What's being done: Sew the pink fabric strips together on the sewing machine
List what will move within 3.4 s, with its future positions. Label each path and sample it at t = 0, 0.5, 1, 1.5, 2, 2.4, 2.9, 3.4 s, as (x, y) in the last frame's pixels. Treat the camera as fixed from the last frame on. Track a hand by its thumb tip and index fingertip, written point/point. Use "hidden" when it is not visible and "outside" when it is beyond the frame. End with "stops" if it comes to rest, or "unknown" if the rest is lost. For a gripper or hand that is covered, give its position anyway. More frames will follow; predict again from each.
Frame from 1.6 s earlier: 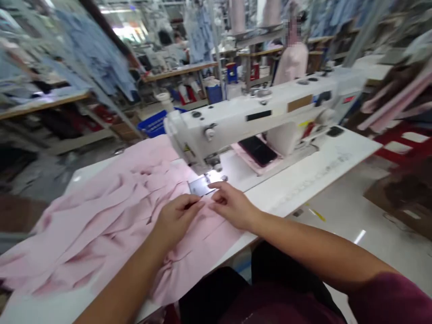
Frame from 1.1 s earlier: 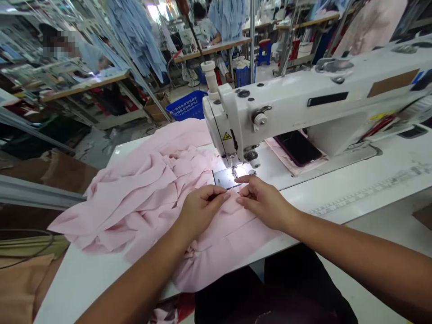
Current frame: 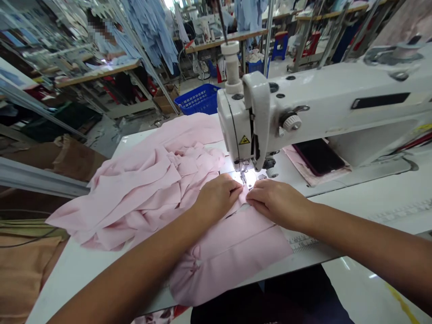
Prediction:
pink fabric strip: (219, 219) (221, 204) (224, 200) (226, 204) (227, 205) (225, 202) (216, 195) (214, 191)
left hand: (238, 189)/(241, 193) (238, 180)/(234, 181) (239, 179)/(231, 183) (241, 186)/(239, 192) (241, 193)/(246, 194) (239, 192)/(246, 193) (234, 182)/(240, 184) (234, 177)/(237, 179)
right hand: (251, 199)/(250, 205) (247, 205)/(248, 197) (246, 204)/(248, 196) (247, 203)/(247, 193) (256, 196)/(249, 195) (253, 198)/(249, 192) (250, 192)/(251, 188) (251, 193)/(257, 190)

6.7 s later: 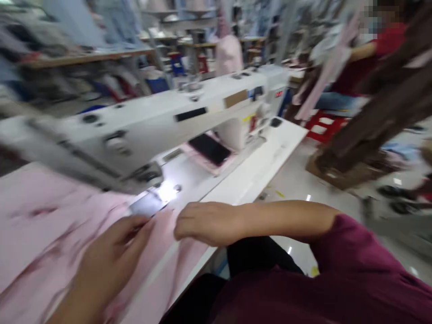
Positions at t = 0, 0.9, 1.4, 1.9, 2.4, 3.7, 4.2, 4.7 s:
pink fabric strip: (154, 252) (135, 284) (134, 278) (132, 279) (133, 271) (115, 266) (118, 258) (117, 271)
right hand: (185, 235)/(174, 242) (155, 234)/(142, 211) (155, 227)/(150, 206) (153, 230)/(150, 207) (155, 225)/(152, 207) (158, 222)/(160, 215) (160, 223)/(159, 213) (163, 217)/(158, 212)

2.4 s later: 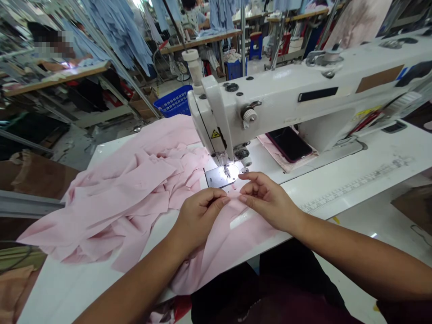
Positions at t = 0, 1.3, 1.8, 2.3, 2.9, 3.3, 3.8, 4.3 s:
pink fabric strip: (219, 227) (198, 212) (200, 207) (199, 217) (194, 226) (194, 226) (194, 223) (192, 217)
right hand: (241, 198)/(238, 180) (231, 193)/(231, 187) (231, 194)/(231, 185) (234, 190)/(230, 184) (238, 189)/(231, 190) (241, 183)/(232, 189) (244, 183)/(232, 186) (241, 178)/(229, 178)

